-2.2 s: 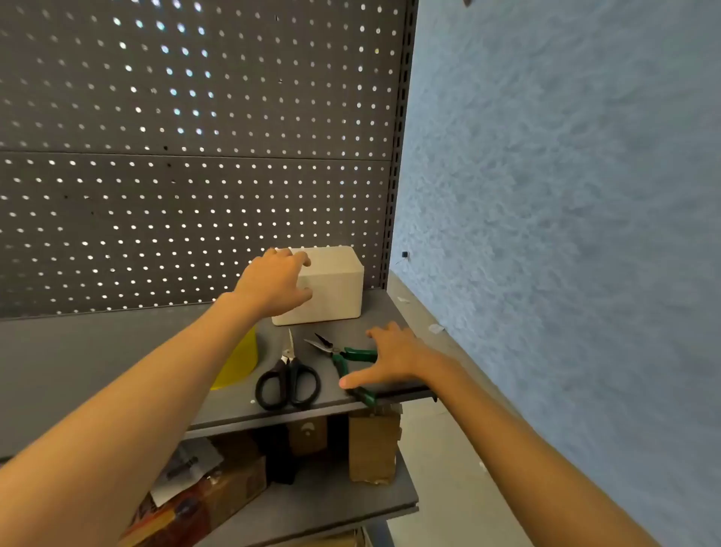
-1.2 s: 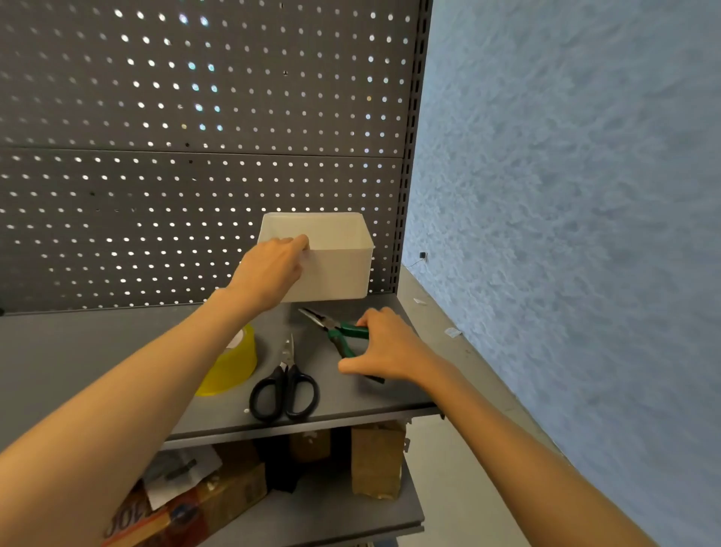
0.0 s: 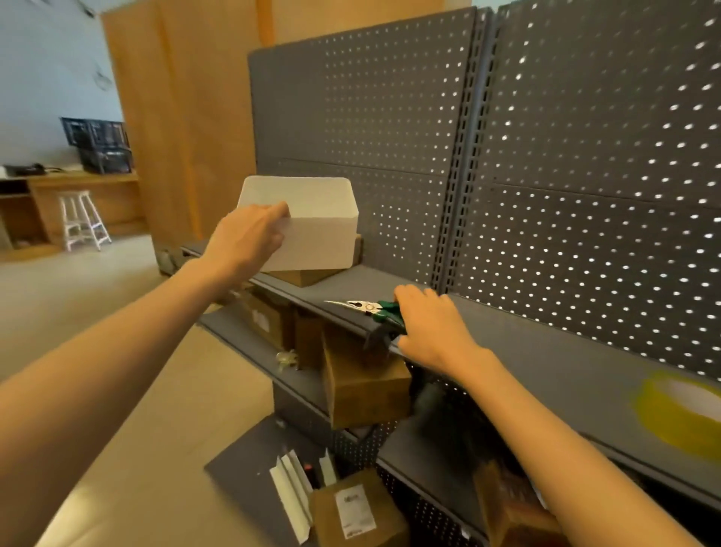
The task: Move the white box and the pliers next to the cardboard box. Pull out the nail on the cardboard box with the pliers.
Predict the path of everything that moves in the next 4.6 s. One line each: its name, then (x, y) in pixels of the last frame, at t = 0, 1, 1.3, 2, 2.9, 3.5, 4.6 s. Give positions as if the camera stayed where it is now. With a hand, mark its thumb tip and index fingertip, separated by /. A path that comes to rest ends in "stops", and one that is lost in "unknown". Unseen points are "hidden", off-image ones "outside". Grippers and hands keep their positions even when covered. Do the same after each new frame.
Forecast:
white plastic box: (302, 223) (203, 189) (216, 188) (256, 209) (276, 231) stops
green-handled pliers: (381, 310) (259, 214) (271, 207) (299, 213) (310, 220) (312, 221) (315, 226)
left hand: (280, 227)/(283, 217) (186, 182)/(187, 181) (199, 182)/(200, 182) (234, 202)/(237, 197) (254, 222)/(256, 218) (266, 209)/(271, 205) (297, 228)/(301, 223)
right hand: (398, 329)/(400, 308) (264, 222)/(264, 208) (273, 214)/(275, 202) (290, 222)/(300, 212) (302, 227)/(314, 220) (301, 225)/(319, 219) (304, 226)/(320, 224)

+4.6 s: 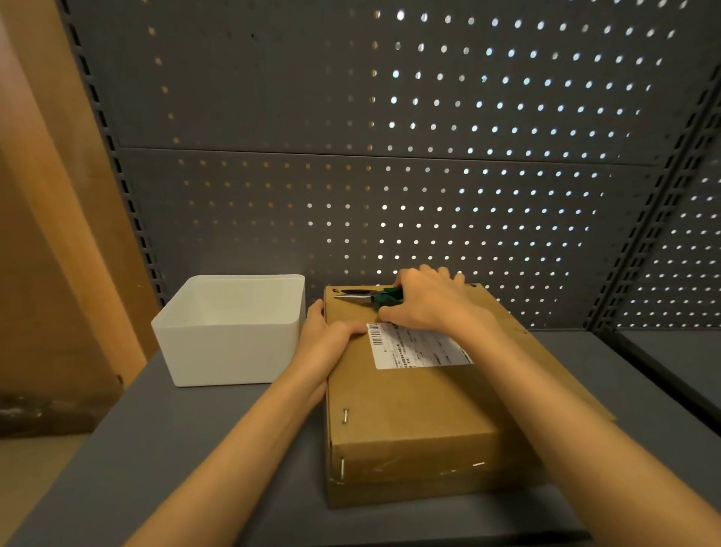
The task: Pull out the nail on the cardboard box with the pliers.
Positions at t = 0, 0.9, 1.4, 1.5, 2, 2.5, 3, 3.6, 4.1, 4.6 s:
green-handled pliers: (381, 297) (371, 296) (372, 298) (373, 298) (386, 301) (351, 287) (331, 288) (377, 292) (403, 357) (428, 385)
metal nail: (336, 290) (336, 290) (336, 290) (336, 290) (336, 289) (289, 271) hidden hidden hidden hidden
left hand: (367, 319)/(330, 296) (355, 315)/(345, 298) (355, 314)/(343, 298) (355, 314)/(343, 298) (354, 315)/(340, 297) (350, 311)/(342, 297) (338, 306)/(346, 300) (347, 304)/(328, 294) (365, 451)/(332, 364) (383, 465)/(334, 363)
right hand: (378, 309)/(395, 289) (364, 298)/(380, 286) (365, 299)/(385, 293) (364, 299)/(385, 293) (382, 304)/(397, 299) (339, 292)/(352, 278) (321, 295)/(330, 270) (365, 304)/(371, 281) (394, 383)/(385, 347) (432, 420)/(399, 363)

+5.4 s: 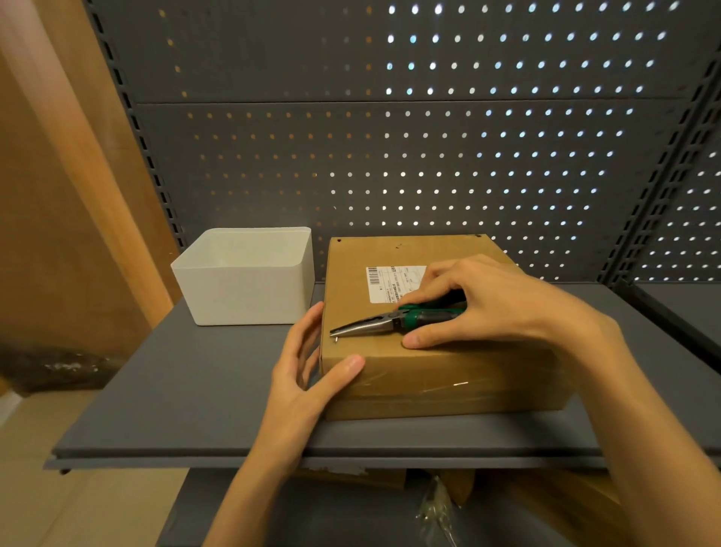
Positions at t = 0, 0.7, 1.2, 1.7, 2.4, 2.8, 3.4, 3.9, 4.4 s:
green-handled pliers: (406, 318) (408, 320) (424, 306) (404, 320) (405, 313) (417, 308) (406, 320) (407, 315) (429, 269)
metal nail: (336, 336) (336, 336) (336, 336) (336, 336) (336, 336) (336, 336) (336, 336) (336, 332) (361, 284)
right hand: (402, 340)/(385, 306) (397, 337)/(389, 306) (417, 320)/(406, 291) (397, 335)/(384, 310) (395, 327)/(387, 313) (408, 327)/(399, 312) (396, 332)/(392, 316) (398, 326)/(396, 327) (414, 280)/(442, 295)

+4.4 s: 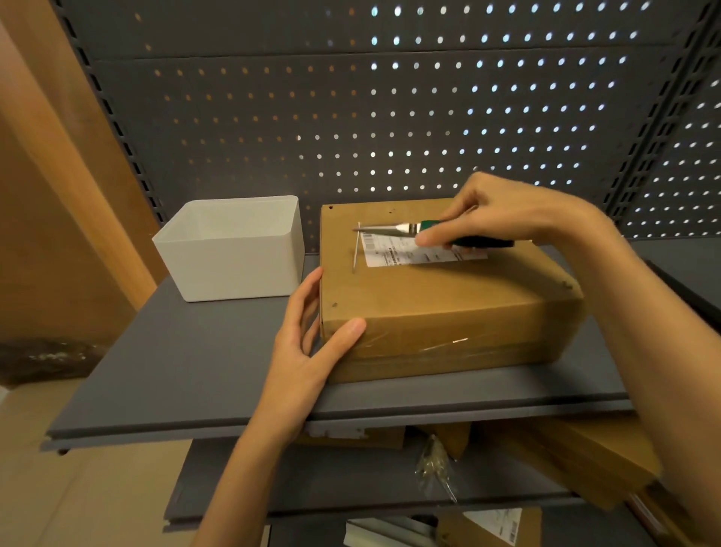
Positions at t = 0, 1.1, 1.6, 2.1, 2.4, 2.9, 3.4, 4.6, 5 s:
green-handled pliers: (425, 229) (316, 196) (364, 164) (522, 174) (576, 221) (625, 271) (645, 284) (595, 237) (591, 228)
metal nail: (567, 284) (567, 284) (567, 284) (567, 284) (567, 284) (567, 284) (567, 284) (520, 244) (519, 235)
left hand: (363, 321)/(324, 262) (368, 326)/(329, 259) (358, 306)/(321, 245) (539, 296)/(503, 254) (579, 305)/(522, 268) (587, 310)/(519, 272) (585, 308)/(516, 272) (581, 309)/(522, 274) (590, 309)/(525, 274)
right hand: (410, 240)/(437, 256) (299, 204)/(332, 193) (348, 166)/(375, 189) (507, 179)/(523, 174) (571, 230)/(572, 217) (626, 284)/(611, 257) (646, 296)/(627, 262) (594, 251)/(572, 227) (589, 239)/(570, 220)

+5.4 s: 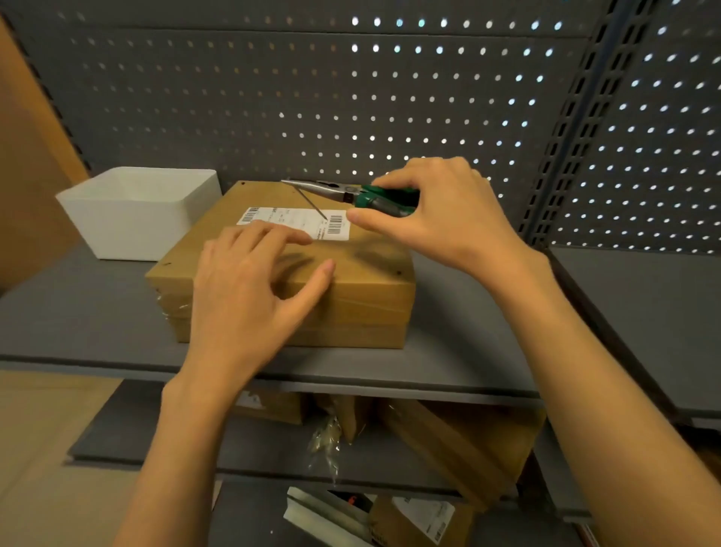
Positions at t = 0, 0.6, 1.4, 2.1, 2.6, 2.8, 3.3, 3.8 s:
green-handled pliers: (362, 195) (178, 154) (321, 150) (426, 194) (413, 189) (408, 186) (410, 193) (388, 164)
metal nail: (311, 203) (146, 173) hidden hidden hidden hidden hidden hidden
metal nail: (384, 186) (384, 186) (384, 186) (384, 186) (384, 186) (384, 186) (376, 184) (349, 151)
left hand: (332, 263)/(310, 245) (145, 223)/(148, 226) (261, 198)/(252, 190) (384, 195)/(361, 182) (383, 196)/(359, 179) stops
right hand: (345, 205)/(363, 201) (159, 157)/(201, 159) (303, 156)/(333, 152) (414, 198)/(443, 186) (407, 192)/(431, 179) (406, 187)/(429, 175) (407, 194)/(429, 177) (380, 169)/(404, 157)

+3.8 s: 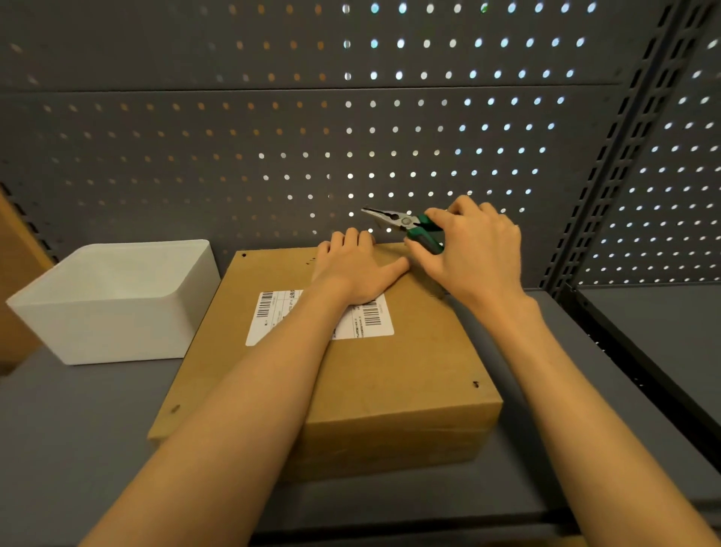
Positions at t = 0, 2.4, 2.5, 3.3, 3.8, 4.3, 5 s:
green-handled pliers: (416, 226) (309, 186) (354, 194) (365, 260) stops
left hand: (409, 255)/(370, 234) (339, 277)/(317, 250) (339, 281)/(316, 252) (323, 292)/(317, 256) (310, 291)/(304, 253) stops
right hand: (408, 233)/(431, 215) (289, 193)/(321, 202) (334, 197)/(360, 204) (347, 266)/(380, 254) (346, 258)/(365, 243) (348, 262)/(360, 246) (350, 263)/(359, 248)

